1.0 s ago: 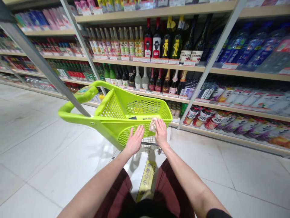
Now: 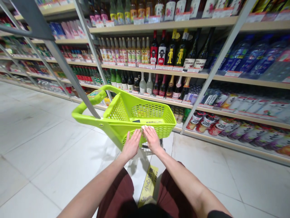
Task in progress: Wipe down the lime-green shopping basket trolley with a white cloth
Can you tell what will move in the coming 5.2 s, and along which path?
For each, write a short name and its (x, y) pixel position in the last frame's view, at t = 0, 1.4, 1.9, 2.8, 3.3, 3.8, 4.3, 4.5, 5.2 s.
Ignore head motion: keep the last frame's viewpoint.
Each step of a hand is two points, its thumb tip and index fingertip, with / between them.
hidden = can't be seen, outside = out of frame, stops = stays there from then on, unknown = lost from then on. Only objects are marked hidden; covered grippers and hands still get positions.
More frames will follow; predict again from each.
lime-green shopping trolley: (134, 121) (137, 124) (146, 121) (146, 118) stops
white cloth: (145, 128) (169, 135) (173, 128) (151, 123) (142, 126) (150, 127) (143, 126) (152, 127) (148, 121)
left hand: (138, 143)/(142, 132) (137, 137)/(141, 131) (145, 131)/(146, 124) (152, 129)/(152, 118) (140, 128)/(143, 124) (146, 129)/(150, 126) (141, 129)/(145, 124) (148, 130)/(152, 123) (141, 133)/(145, 123)
right hand: (147, 136)/(142, 130) (172, 134)/(168, 131) (175, 130)/(173, 123) (153, 121)/(156, 113) (157, 129)/(156, 124) (157, 129)/(156, 123) (157, 129)/(157, 123) (153, 130)/(153, 122) (149, 133)/(146, 120)

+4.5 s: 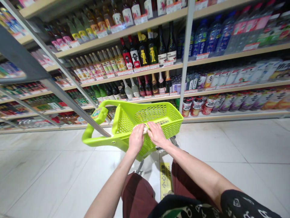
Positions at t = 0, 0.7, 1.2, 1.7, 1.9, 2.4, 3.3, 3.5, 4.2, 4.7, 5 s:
lime-green shopping trolley: (139, 123) (138, 123) (137, 124) (138, 123) (137, 123) (137, 124) (125, 139) (125, 142) (132, 137) (139, 136) (144, 130)
white cloth: (145, 129) (140, 125) (163, 123) (164, 122) (180, 116) (162, 119) (93, 140) (11, 91) (53, 124) (78, 138) (108, 147)
left hand: (143, 133)/(144, 125) (137, 137)/(138, 128) (137, 137)/(138, 130) (138, 137)/(138, 129) (139, 138)/(138, 129) (142, 138)/(141, 129) (95, 145)/(99, 130) (77, 141)/(71, 130) (92, 154)/(79, 141) (100, 160)/(89, 148) (108, 168)/(102, 155)
right hand: (147, 131)/(145, 123) (144, 135)/(137, 124) (169, 128)/(162, 121) (168, 127)/(161, 122) (182, 122)/(176, 117) (165, 126)/(160, 119) (104, 140)/(86, 137) (50, 106)/(15, 102) (73, 127)/(52, 131) (91, 139)/(77, 141) (115, 158)/(108, 160)

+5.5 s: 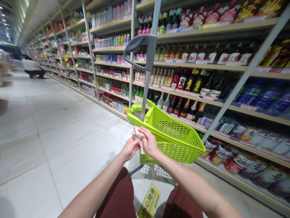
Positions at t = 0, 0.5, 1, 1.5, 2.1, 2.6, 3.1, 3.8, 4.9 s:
white cloth: (138, 137) (139, 142) (135, 144) (139, 145) (150, 145) (158, 143) (168, 145) (181, 148) (204, 151)
left hand: (141, 139)/(142, 135) (140, 149)/(143, 142) (131, 148)/(132, 140) (136, 149)/(138, 138) (141, 151)/(145, 140) (150, 153)/(155, 141) (159, 156)/(165, 144) (171, 159)/(177, 148) (183, 160)/(189, 153)
right hand: (144, 136)/(137, 130) (141, 148)/(137, 140) (143, 151)/(140, 148) (144, 152)/(140, 148) (153, 151)/(149, 146) (160, 152)/(156, 146) (169, 154)/(165, 148) (185, 158)/(180, 151) (206, 162)/(203, 152)

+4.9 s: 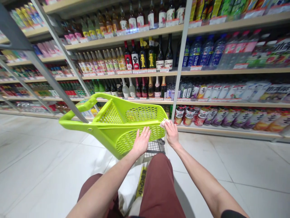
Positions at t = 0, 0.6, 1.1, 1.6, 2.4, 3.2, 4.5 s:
lime-green shopping trolley: (125, 123) (124, 124) (124, 124) (124, 124) (124, 126) (122, 127) (121, 132)
white cloth: (164, 124) (153, 121) (139, 123) (127, 125) (112, 135) (124, 123) (102, 130)
left hand: (146, 141)/(151, 132) (141, 139)/(145, 128) (127, 141)/(132, 129) (116, 143)/(121, 131) (97, 150)/(101, 136) (90, 140)/(91, 125) (68, 138)/(66, 130)
right hand: (168, 132)/(163, 126) (157, 130)/(152, 123) (145, 133)/(138, 127) (132, 134)/(124, 130) (115, 142)/(107, 139) (131, 129)/(125, 123) (109, 136)/(100, 125)

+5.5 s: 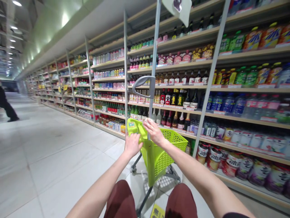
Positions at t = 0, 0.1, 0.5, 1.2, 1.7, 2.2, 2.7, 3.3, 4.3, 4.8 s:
lime-green shopping trolley: (158, 147) (157, 147) (157, 144) (152, 143) (149, 143) (152, 143) (161, 143) (167, 143) (173, 147) (164, 145)
white cloth: (147, 122) (145, 129) (145, 137) (155, 137) (155, 136) (157, 136) (167, 133) (160, 133) (185, 137) (175, 133)
left hand: (141, 142)/(140, 137) (140, 143)/(139, 136) (140, 143)/(138, 139) (146, 144)/(146, 134) (146, 145)/(147, 135) (155, 142)/(155, 135) (155, 142)/(153, 133) (155, 143)/(155, 134) (159, 146)/(160, 136) (153, 144)/(153, 136)
right hand: (148, 130)/(142, 126) (147, 139)/(141, 135) (149, 145)/(143, 139) (159, 143)/(154, 136) (160, 144)/(154, 137) (160, 144)/(154, 137) (170, 140)/(165, 133) (162, 140)/(158, 134) (188, 147)/(184, 138) (176, 142)/(172, 134)

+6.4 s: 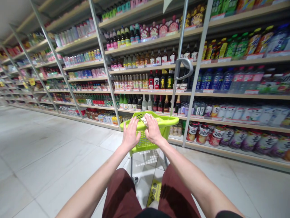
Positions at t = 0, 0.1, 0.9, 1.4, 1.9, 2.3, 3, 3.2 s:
white cloth: (145, 119) (146, 121) (153, 124) (145, 122) (134, 122) (132, 124) (148, 128) (153, 127)
left hand: (139, 132)/(138, 119) (145, 131)/(145, 118) (150, 128)/(153, 122) (144, 127)/(147, 121) (133, 127)/(133, 121) (131, 127)/(132, 123) (144, 133)/(147, 127) (149, 132)/(152, 127)
right hand: (149, 128)/(147, 116) (148, 129)/(148, 114) (159, 127)/(161, 117) (168, 126)/(168, 119) (163, 126)/(162, 121) (161, 127)/(161, 122) (170, 122)/(168, 118) (160, 124)/(157, 120)

